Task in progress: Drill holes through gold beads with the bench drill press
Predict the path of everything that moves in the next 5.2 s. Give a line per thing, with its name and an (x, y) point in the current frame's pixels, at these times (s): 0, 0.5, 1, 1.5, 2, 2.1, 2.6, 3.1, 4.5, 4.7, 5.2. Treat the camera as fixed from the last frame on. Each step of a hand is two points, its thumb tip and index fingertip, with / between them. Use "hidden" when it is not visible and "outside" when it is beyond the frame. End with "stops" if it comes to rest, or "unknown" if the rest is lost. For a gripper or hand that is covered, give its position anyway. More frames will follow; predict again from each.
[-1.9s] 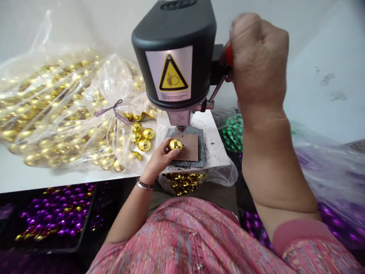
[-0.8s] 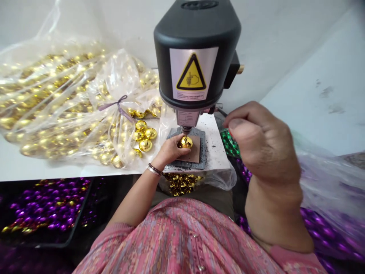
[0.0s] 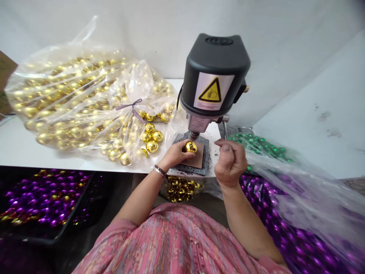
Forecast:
red-knobbed drill press lever: (225, 151) (238, 134) (244, 113) (241, 122) (242, 122) (242, 123) (246, 126) (237, 141) (246, 122) (247, 124) (243, 130)
gold bead: (191, 148) (191, 148) (183, 210) hidden hidden hidden hidden hidden hidden hidden hidden
gold bead: (152, 146) (152, 146) (152, 146) (162, 149) (175, 152) (177, 150) (187, 146) (191, 148) (188, 151) (185, 168) hidden
left hand: (194, 154)/(194, 145) (194, 154)/(191, 146) (164, 150)/(165, 143) (151, 148)/(155, 141) (177, 152)/(176, 149) (181, 152)/(179, 147) (190, 151)/(188, 141) (193, 154)/(192, 140) (192, 158)/(190, 146) (185, 170)/(186, 154) (157, 137)/(162, 127)
right hand: (224, 147)/(216, 144) (240, 121)/(227, 131) (253, 96)/(236, 108) (250, 106)/(233, 120) (245, 103)/(234, 124) (244, 104)/(234, 126) (254, 106)/(234, 127) (239, 126)/(228, 138) (261, 99)/(238, 124) (259, 101)/(235, 124) (254, 111)/(231, 130)

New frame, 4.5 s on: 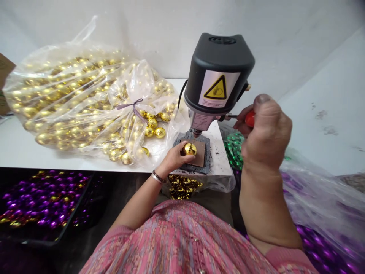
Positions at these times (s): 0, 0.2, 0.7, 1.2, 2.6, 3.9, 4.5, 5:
red-knobbed drill press lever: (250, 119) (251, 121) (248, 127) (246, 130) (235, 146) (248, 127) (243, 135) (241, 136)
gold bead: (190, 150) (187, 166) hidden hidden hidden hidden hidden hidden
gold bead: (160, 132) (160, 132) (162, 131) (176, 142) (193, 146) (182, 191) hidden hidden
gold bead: (149, 132) (149, 132) (149, 132) (149, 132) (149, 132) (149, 132) (164, 131) (184, 146)
left hand: (193, 157)/(192, 145) (187, 168)/(187, 152) (158, 136)/(163, 126) (178, 149)/(176, 134) (194, 153)/(193, 139) (177, 152)/(177, 141) (167, 136)/(163, 127) (188, 150)/(184, 141)
right hand: (266, 95)/(242, 121) (264, 98)/(239, 121) (259, 108)/(235, 128) (258, 111)/(236, 129) (236, 138)/(226, 142) (260, 110)/(236, 125) (254, 120)/(233, 131) (251, 123)/(232, 133)

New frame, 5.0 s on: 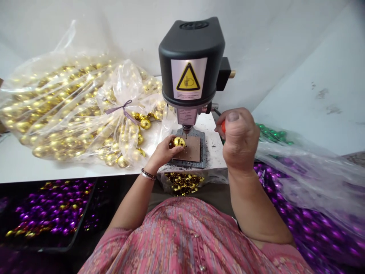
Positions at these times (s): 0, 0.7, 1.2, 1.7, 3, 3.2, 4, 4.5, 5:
red-knobbed drill press lever: (225, 127) (225, 130) (221, 139) (217, 145) (228, 122) (227, 124) (225, 128) (224, 132) (221, 141)
gold bead: (179, 143) (187, 143) (188, 143) (188, 143) hidden hidden hidden hidden hidden
gold bead: (139, 139) (139, 139) (139, 139) (139, 139) (147, 140) (156, 137) (181, 141) (188, 143) (186, 143)
left hand: (183, 147)/(178, 138) (188, 150)/(188, 136) (189, 150)/(188, 137) (190, 151)/(190, 141) (150, 144)/(149, 134) (163, 141)/(164, 133) (184, 145)/(181, 137) (189, 150)/(187, 135) (189, 150)/(187, 137)
right hand: (231, 112)/(217, 125) (229, 118)/(217, 127) (217, 130)/(214, 138) (216, 140)/(210, 139) (234, 107)/(220, 122) (234, 109)/(220, 123) (231, 115)/(217, 124) (227, 118)/(218, 129) (219, 133)/(212, 139)

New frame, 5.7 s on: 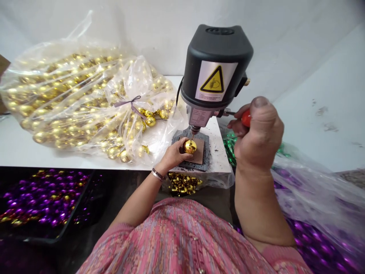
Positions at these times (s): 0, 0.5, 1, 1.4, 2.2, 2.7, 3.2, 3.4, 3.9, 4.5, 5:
red-knobbed drill press lever: (247, 119) (248, 121) (244, 124) (242, 126) (240, 130) (239, 131) (243, 128) (245, 123) (229, 143) (238, 135) (245, 126)
gold bead: (190, 147) (184, 174) hidden hidden hidden hidden hidden hidden hidden hidden hidden
gold bead: (151, 121) (151, 121) (154, 122) (157, 122) (180, 147) (186, 142) (192, 144) (192, 144) (192, 144) (192, 144) (182, 175)
left hand: (191, 156)/(190, 141) (180, 170)/(182, 152) unknown
right hand: (260, 103)/(236, 120) (262, 103)/(236, 117) (253, 110)/(233, 122) (251, 113)/(232, 125) (250, 119)/(231, 127) (247, 121)/(231, 127) (250, 113)/(232, 125) (251, 107)/(235, 124) (229, 137)/(222, 140) (241, 123)/(228, 134) (258, 105)/(237, 122)

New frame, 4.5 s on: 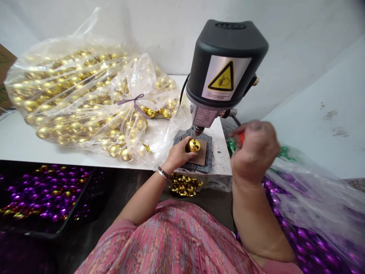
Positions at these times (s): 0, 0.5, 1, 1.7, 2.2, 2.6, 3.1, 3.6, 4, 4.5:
red-knobbed drill press lever: (243, 137) (252, 128) (247, 133) (245, 135) (244, 136) (245, 136) (244, 137) (232, 147) (228, 150) (249, 128)
gold bead: (194, 145) (182, 177) hidden hidden hidden hidden hidden hidden hidden hidden
gold bead: hidden hidden (154, 145) (158, 139) (182, 143) (188, 143) (193, 145) (193, 145) (194, 145) (190, 160)
left hand: (194, 154)/(193, 139) (176, 159)/(175, 147) (152, 152)/(151, 139) (162, 144)/(160, 135) (186, 148)/(180, 140) (191, 149)/(186, 138) (194, 152)/(194, 137) (194, 152)/(194, 138) (195, 152)/(194, 139) (190, 171)/(191, 150)
right hand: (247, 125)/(233, 136) (266, 107)/(242, 124) (258, 114)/(239, 129) (256, 118)/(236, 132) (257, 119)/(237, 133) (256, 121)/(237, 134) (252, 121)/(237, 135) (233, 141)/(225, 143) (225, 145)/(219, 143) (265, 110)/(242, 125)

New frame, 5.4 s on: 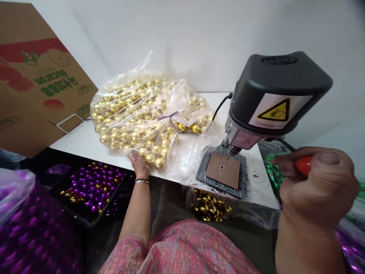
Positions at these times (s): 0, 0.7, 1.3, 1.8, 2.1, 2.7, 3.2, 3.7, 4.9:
red-knobbed drill press lever: (305, 165) (303, 170) (298, 171) (299, 172) (297, 173) (294, 173) (293, 172) (309, 162) (329, 93)
gold bead: hidden hidden (182, 154) (184, 155) (185, 160) (183, 156) (197, 164) (215, 164) (218, 159)
left hand: (133, 148)/(131, 148) (168, 154)/(168, 158) (176, 156)/(167, 145) (182, 153)/(186, 149) (180, 156)/(182, 160) (185, 156)/(183, 151) (201, 168)/(197, 152) (219, 169)/(214, 158) (223, 164)/(218, 154)
right hand: (318, 153)/(291, 158) (313, 160)/(290, 160) (307, 162)/(287, 162) (311, 164)/(289, 163) (309, 164)/(287, 163) (305, 165)/(284, 164) (303, 165)/(280, 163) (321, 151)/(291, 154) (343, 59)/(330, 92)

